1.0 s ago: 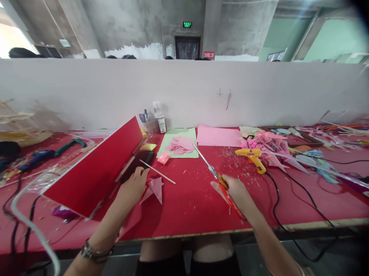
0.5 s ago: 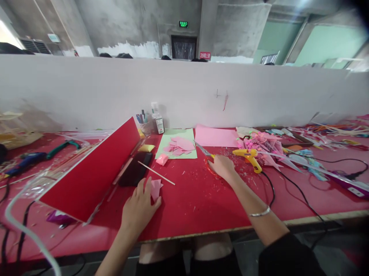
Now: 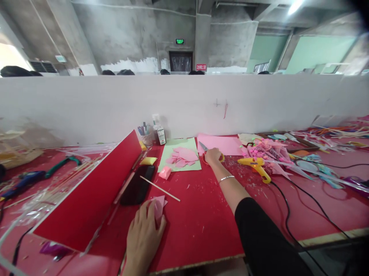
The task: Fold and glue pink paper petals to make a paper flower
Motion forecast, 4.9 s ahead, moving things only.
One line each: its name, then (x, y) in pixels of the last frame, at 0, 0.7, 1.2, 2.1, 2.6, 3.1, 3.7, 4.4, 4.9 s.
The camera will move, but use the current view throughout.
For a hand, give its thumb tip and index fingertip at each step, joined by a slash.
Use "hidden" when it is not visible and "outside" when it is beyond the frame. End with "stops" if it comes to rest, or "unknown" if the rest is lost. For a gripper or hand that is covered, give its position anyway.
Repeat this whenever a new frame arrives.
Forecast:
pink paper petal: hidden (181, 154) (200, 206) (208, 218) stops
left hand: (159, 215)/(154, 204) (160, 213)/(156, 204) (196, 233)/(194, 206) (203, 234)/(208, 233) (201, 233)/(201, 237) (201, 229)/(194, 240) (203, 230)/(195, 240) (209, 225)/(194, 234) (207, 226)/(195, 232)
right hand: (204, 153)/(207, 150) (184, 154)/(185, 151) (212, 198)/(207, 193) (225, 233)/(222, 231) (226, 228)/(225, 230) (230, 225)/(227, 226) (219, 229)/(218, 230) (217, 225)/(221, 231) (219, 224)/(221, 230)

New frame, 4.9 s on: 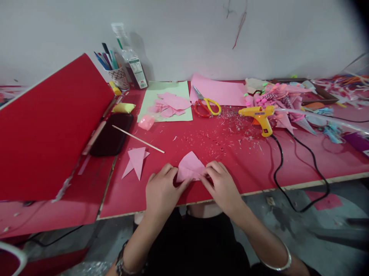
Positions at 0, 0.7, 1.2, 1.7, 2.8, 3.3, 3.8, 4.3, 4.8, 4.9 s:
left hand: (190, 177)/(177, 181) (190, 176)/(176, 182) (190, 176)/(177, 181) (189, 176)/(177, 183) (179, 177)/(174, 175) (198, 199)/(191, 174) (189, 178)/(179, 158) (191, 176)/(180, 162) (180, 177)/(177, 164) (175, 178)/(175, 165)
right hand: (202, 175)/(203, 180) (207, 175)/(208, 179) (208, 176)/(209, 178) (221, 173)/(212, 170) (208, 196)/(202, 176) (207, 190)/(202, 174) (199, 177)/(202, 177) (199, 174)/(202, 177) (199, 174)/(203, 178) (197, 176)/(203, 178)

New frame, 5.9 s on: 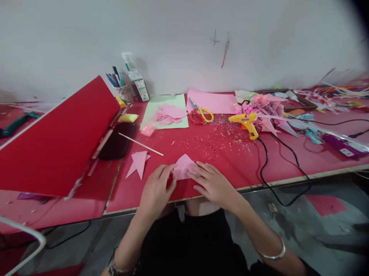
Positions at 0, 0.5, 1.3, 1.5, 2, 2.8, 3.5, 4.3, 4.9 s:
pink paper petal: (184, 167) (195, 178) (199, 174) (199, 175) (199, 174) (198, 175) (200, 175) stops
left hand: (176, 178)/(179, 168) (193, 200)/(194, 181) (191, 182)/(194, 179) (191, 179)/(188, 182) (188, 179)/(186, 180) (184, 177)/(180, 182) (187, 194)/(197, 184) (188, 204)/(188, 183) (201, 179)/(201, 172)
right hand: (196, 186)/(188, 175) (202, 200)/(195, 178) (202, 180)/(206, 184) (203, 176)/(211, 183) (203, 181)/(204, 183) (202, 172)/(211, 180) (207, 173)/(213, 176) (211, 192)/(205, 180) (215, 182)/(214, 165)

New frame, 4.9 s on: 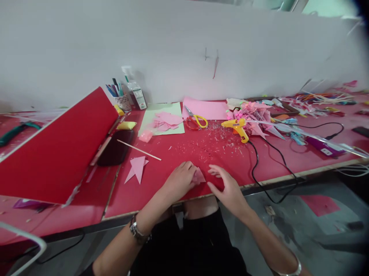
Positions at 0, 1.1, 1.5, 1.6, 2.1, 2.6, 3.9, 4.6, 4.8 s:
pink paper petal: (197, 176) (178, 142) (179, 147) (179, 145) (183, 138) (177, 137) (182, 179) (178, 179) (180, 175)
left hand: (198, 181)/(197, 175) (179, 150)/(180, 147) (178, 156)/(176, 158) (178, 155)/(178, 157) (178, 142)/(174, 152) (172, 137)/(171, 148) (169, 172)/(171, 162) (175, 183)/(175, 169) (180, 186)/(182, 171)
right hand: (211, 182)/(209, 167) (171, 150)/(174, 141) (172, 151)/(175, 144) (175, 148)/(176, 137) (186, 134)/(184, 127) (185, 139)/(178, 129) (179, 190)/(181, 171) (186, 176)/(185, 176) (187, 178)/(185, 177)

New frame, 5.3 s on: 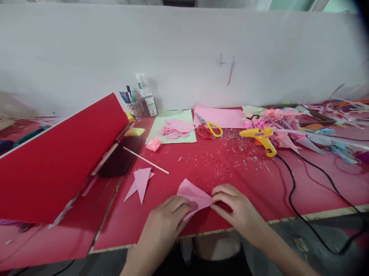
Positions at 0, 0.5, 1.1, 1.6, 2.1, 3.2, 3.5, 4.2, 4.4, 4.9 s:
pink paper petal: (193, 198) (195, 195) (193, 196) (194, 196) (194, 196) (197, 192) (201, 199) (199, 197) (200, 201) (197, 197)
left hand: (190, 213)/(195, 213) (189, 202)/(186, 202) (189, 205)/(186, 202) (197, 206)/(191, 203) (189, 206)/(182, 205) (192, 223)/(195, 202) (197, 223)/(197, 197) (186, 211)/(192, 209) (186, 218)/(194, 210) (187, 211)/(190, 211)
right hand: (215, 205)/(211, 207) (212, 200)/(213, 204) (211, 199)/(212, 203) (205, 203)/(210, 203) (217, 200)/(218, 204) (212, 216)/(196, 206) (220, 199)/(203, 191) (207, 206)/(202, 206) (212, 209)/(198, 209) (203, 205)/(204, 209)

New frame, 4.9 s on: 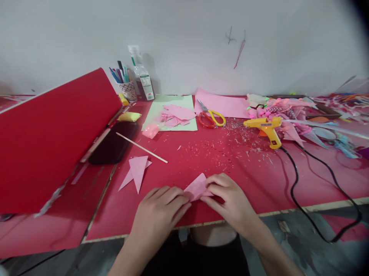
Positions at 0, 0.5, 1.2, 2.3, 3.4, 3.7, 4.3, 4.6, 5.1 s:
pink paper petal: (197, 188) (197, 188) (195, 188) (196, 188) (193, 189) (191, 189) (189, 188) (188, 187) (199, 186)
left hand: (186, 202)/(189, 201) (183, 196)/(174, 205) (170, 197)/(174, 191) (180, 220)/(187, 202) (176, 203)/(178, 187) (173, 198)/(181, 189) (170, 205)/(179, 194) (177, 209)/(186, 187) (194, 235)/(203, 198)
right hand: (203, 196)/(204, 200) (203, 189)/(208, 195) (202, 188)/(206, 193) (206, 190)/(208, 189) (201, 194)/(190, 174) (197, 194)/(190, 185) (190, 195)/(183, 180) (197, 183)/(186, 182) (225, 176)/(219, 185)

